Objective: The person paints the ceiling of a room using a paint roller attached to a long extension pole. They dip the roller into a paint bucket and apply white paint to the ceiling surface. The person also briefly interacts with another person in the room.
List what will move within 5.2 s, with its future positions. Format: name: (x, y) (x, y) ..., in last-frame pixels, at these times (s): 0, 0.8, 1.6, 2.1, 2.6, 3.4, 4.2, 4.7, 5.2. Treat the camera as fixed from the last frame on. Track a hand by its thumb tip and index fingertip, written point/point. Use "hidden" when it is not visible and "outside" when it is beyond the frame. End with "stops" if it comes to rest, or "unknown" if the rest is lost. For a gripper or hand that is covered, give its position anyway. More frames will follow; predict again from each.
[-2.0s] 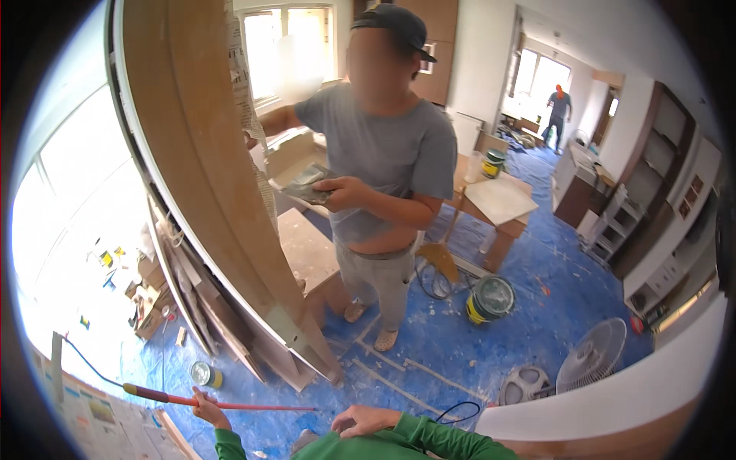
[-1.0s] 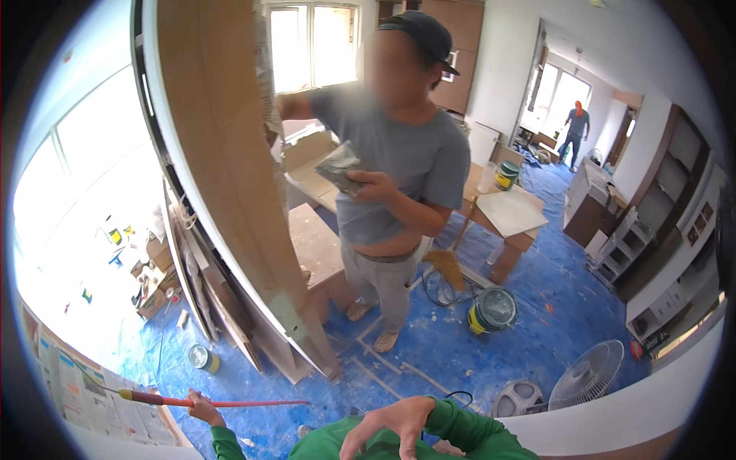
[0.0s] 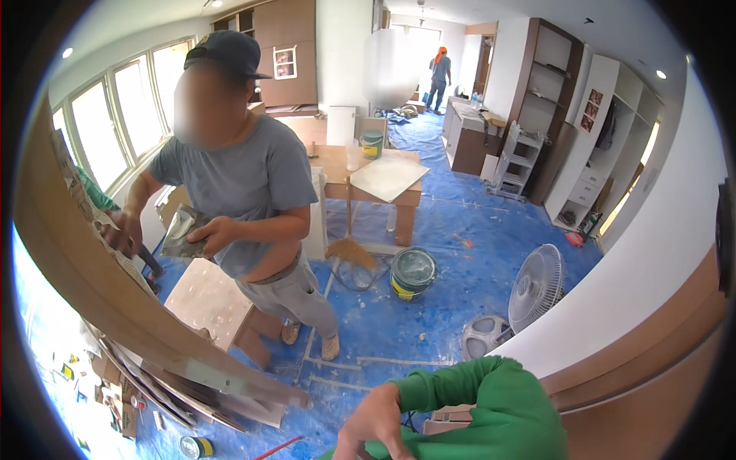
paint roller on orange extension pole: (274, 450) outside outside outside outside outside hidden hidden hidden
right hand: outside (304, 457)/(305, 455) outside outside/(229, 458) (188, 356)/(204, 354) (202, 366)/(217, 368) (256, 409)/(267, 411) outside outside

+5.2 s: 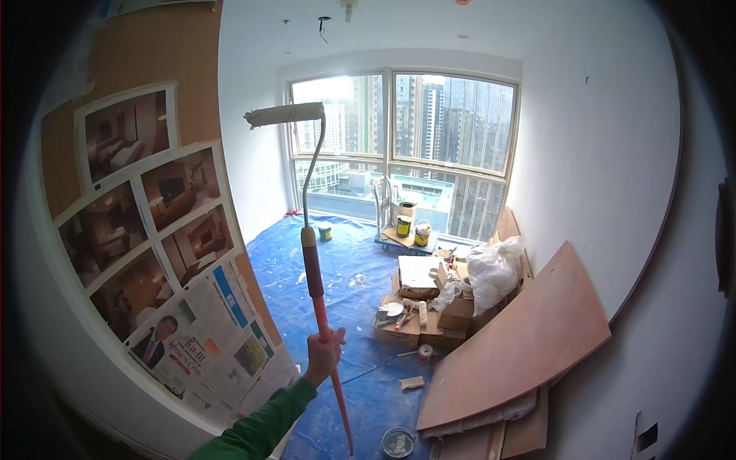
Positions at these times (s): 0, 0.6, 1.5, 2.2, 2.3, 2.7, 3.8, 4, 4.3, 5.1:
paint roller on orange extension pole: (321, 313) (347, 229) (320, 154) (352, 151) (353, 149) (351, 135) (329, 129) (335, 126) (336, 121) (342, 122)
left hand: (343, 329)/(341, 344) (355, 227)/(356, 238) (304, 188)/(315, 199) (270, 211)/(271, 216) (273, 206)/(274, 210) (274, 208)/(277, 211) (306, 174)/(307, 178) (311, 166)/(312, 170) (318, 155)/(317, 158) (331, 135)/(330, 140)
right hand: outside (355, 332)/(364, 320) (338, 224)/(340, 230) (340, 174)/(338, 178) (341, 172)/(339, 177) (334, 159)/(331, 164) (323, 145)/(320, 149) (323, 142)/(321, 147) (319, 159)/(324, 166) (322, 164)/(320, 166)

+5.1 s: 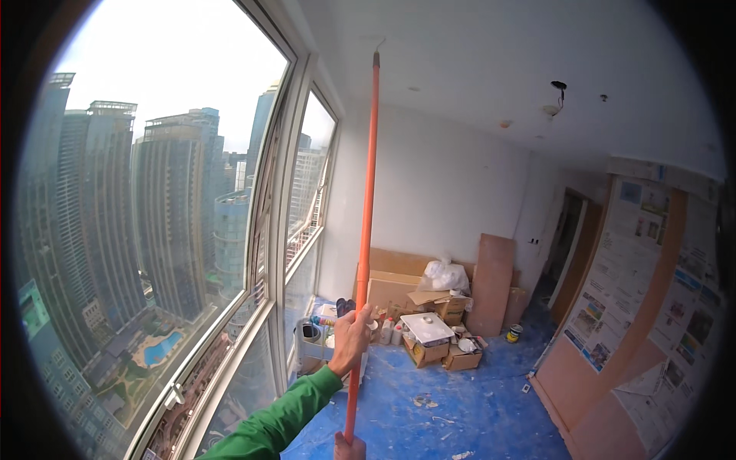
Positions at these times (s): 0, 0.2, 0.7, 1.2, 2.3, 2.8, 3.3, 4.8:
paint roller on orange extension pole: (367, 224) (357, 216) (338, 189) (334, 194) (327, 166) (313, 147) (310, 123) (348, 175)
left hand: (367, 304)/(371, 322) (355, 250)/(361, 267) (334, 207)/(337, 225) (329, 220)/(331, 236) (311, 240)/(323, 270) (295, 318)/(308, 334) (291, 365)/(303, 367) (342, 232)/(335, 244)
right hand: (338, 432)/(339, 444) (329, 417)/(328, 430) (299, 381)/(288, 391) (297, 412)/(291, 423) outside outside outside (305, 457)/outside

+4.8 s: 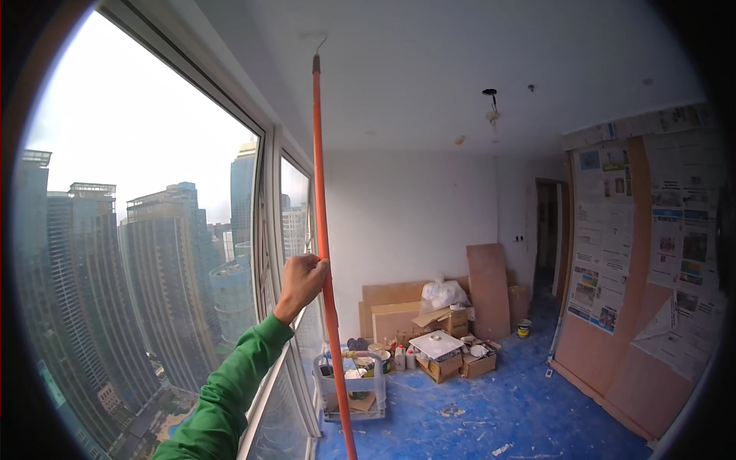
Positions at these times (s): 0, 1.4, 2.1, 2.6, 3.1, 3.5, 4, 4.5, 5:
paint roller on orange extension pole: (322, 224) (326, 239) (295, 236) (296, 236) (288, 239) (277, 247) (275, 242) (260, 236) (249, 231)
left hand: (323, 261)/(321, 271) (327, 226)/(324, 234) (295, 217)/(290, 226) (298, 219)/(293, 227) (289, 217)/(285, 225) (276, 234)/(273, 234) (268, 253)/(264, 250) (251, 273)/(247, 268) (240, 298)/(235, 289)
right hand: outside (324, 393)/(329, 409) (288, 392)/(295, 408) (292, 385)/(298, 401) (280, 390)/(288, 407) (279, 422)/(284, 435) (291, 454)/(291, 459) outside outside

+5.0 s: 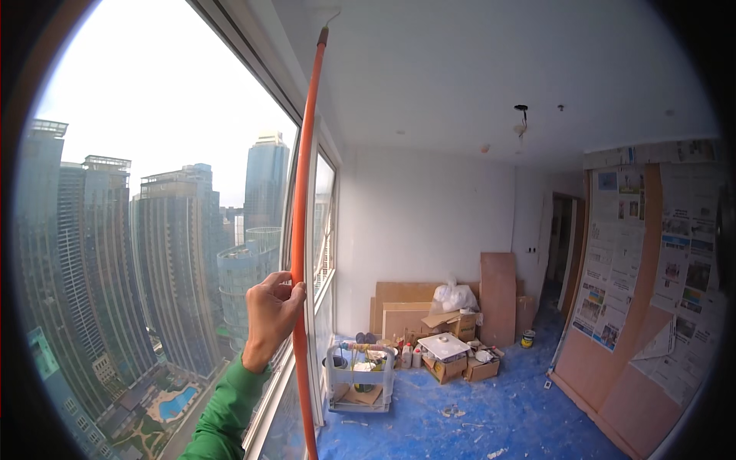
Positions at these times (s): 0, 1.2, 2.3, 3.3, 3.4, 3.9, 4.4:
paint roller on orange extension pole: (299, 219) (348, 252) (331, 241) (325, 239) (327, 238) (320, 244) (315, 239)
left hand: (298, 284)/(290, 275) (353, 298)/(352, 300) (333, 219)/(332, 226) (328, 211)/(327, 217) (328, 211)/(328, 217) (320, 229)/(319, 235) (316, 252)/(315, 255)
right hand: outside (347, 457)/outside (325, 368)/(311, 381) (320, 361)/(307, 375) (320, 363)/(306, 377) (307, 401)/(303, 411) (308, 441)/(306, 446)

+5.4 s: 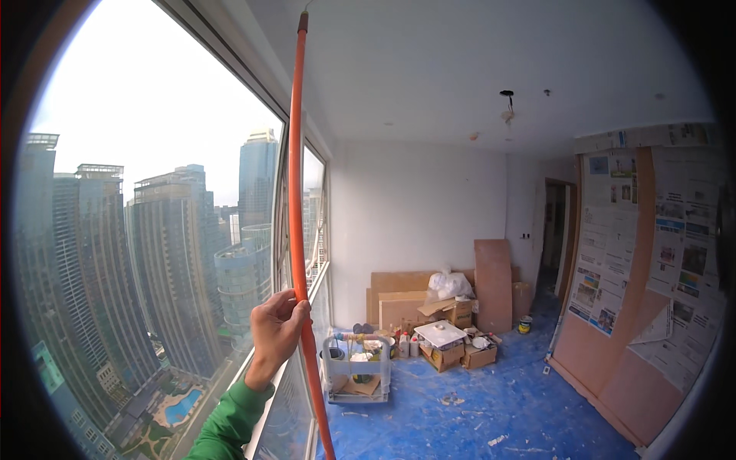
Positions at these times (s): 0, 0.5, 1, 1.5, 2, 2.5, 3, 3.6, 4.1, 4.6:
paint roller on orange extension pole: (296, 213) (341, 258) (353, 241) (355, 229) (353, 225) (352, 226) (356, 230) (361, 221) (359, 205) (361, 201)
left hand: (305, 303)/(302, 294) (349, 309)/(349, 309) (355, 244)/(355, 247) (357, 208)/(354, 214) (357, 205)/(352, 212) (357, 203)/(351, 211) (359, 220)/(355, 229) (364, 212)/(362, 222) (364, 215)/(362, 226) (368, 238)/(365, 243)
right hand: outside outside (361, 400)/(350, 409) (360, 348)/(352, 361) (359, 355)/(350, 367) (356, 352)/(348, 364) (356, 389)/(353, 397) (366, 430)/(367, 438) (367, 454)/(366, 458) outside

